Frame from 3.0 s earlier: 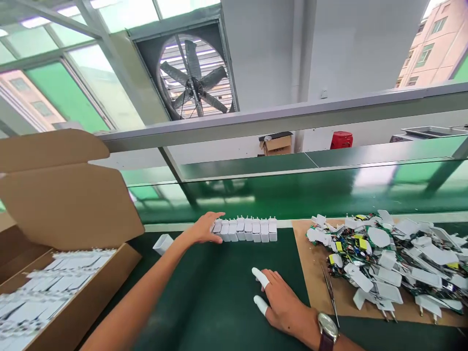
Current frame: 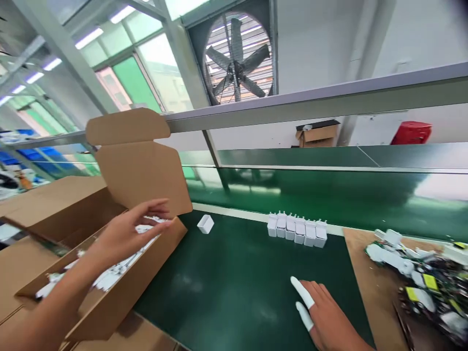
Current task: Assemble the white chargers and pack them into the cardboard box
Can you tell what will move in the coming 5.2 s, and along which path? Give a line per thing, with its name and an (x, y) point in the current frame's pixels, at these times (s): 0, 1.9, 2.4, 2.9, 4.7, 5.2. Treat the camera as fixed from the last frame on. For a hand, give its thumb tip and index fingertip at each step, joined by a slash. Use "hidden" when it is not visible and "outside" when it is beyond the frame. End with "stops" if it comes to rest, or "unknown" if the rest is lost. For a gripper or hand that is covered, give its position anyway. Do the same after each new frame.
second bunch of white chargers: (282, 227) (53, 277) (88, 293) hidden hidden hidden
pair of white chargers: (305, 232) (305, 232) (305, 232) (305, 232) (68, 292) (88, 291)

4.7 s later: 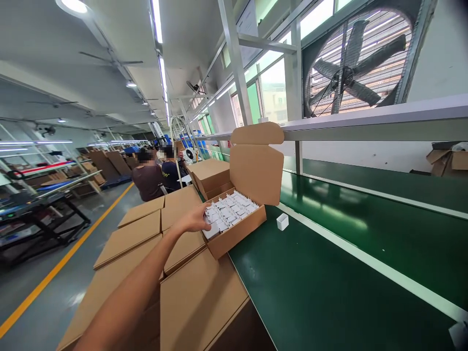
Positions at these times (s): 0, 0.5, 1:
left hand: (209, 226)/(213, 205) (216, 235)/(218, 220) (284, 223)/(281, 206)

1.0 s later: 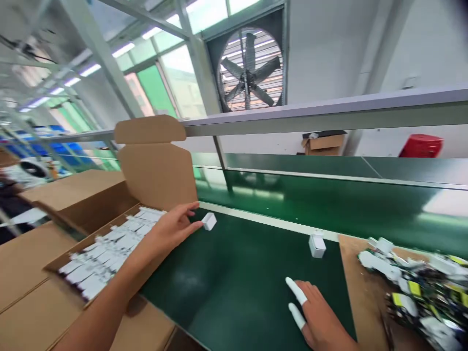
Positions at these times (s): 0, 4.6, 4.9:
cardboard box with hinged lid: (117, 249) (95, 253) (90, 257)
left hand: (201, 222)/(199, 206) (55, 246)/(27, 249) (41, 212)/(50, 223)
right hand: (301, 309)/(288, 287) (190, 180)/(202, 166) (189, 173)/(196, 172)

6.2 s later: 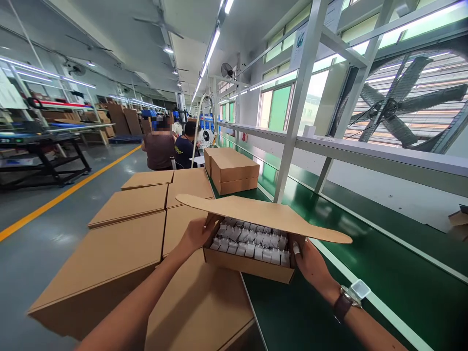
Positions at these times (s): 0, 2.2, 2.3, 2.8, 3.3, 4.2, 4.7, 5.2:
cardboard box with hinged lid: (250, 242) (258, 244) (251, 251) (254, 249) (255, 252) (255, 252) (256, 249) (257, 236)
right hand: (300, 250)/(294, 244) (291, 235)/(291, 222) (283, 255)/(285, 235) (282, 266)/(289, 244) unknown

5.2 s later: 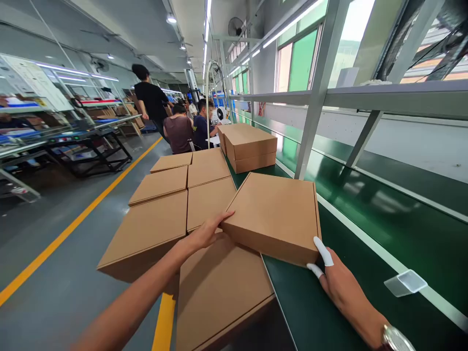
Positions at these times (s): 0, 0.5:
left hand: (226, 234)/(233, 211) (226, 226)/(235, 200)
right hand: (317, 263)/(315, 233) (308, 259)/(313, 231)

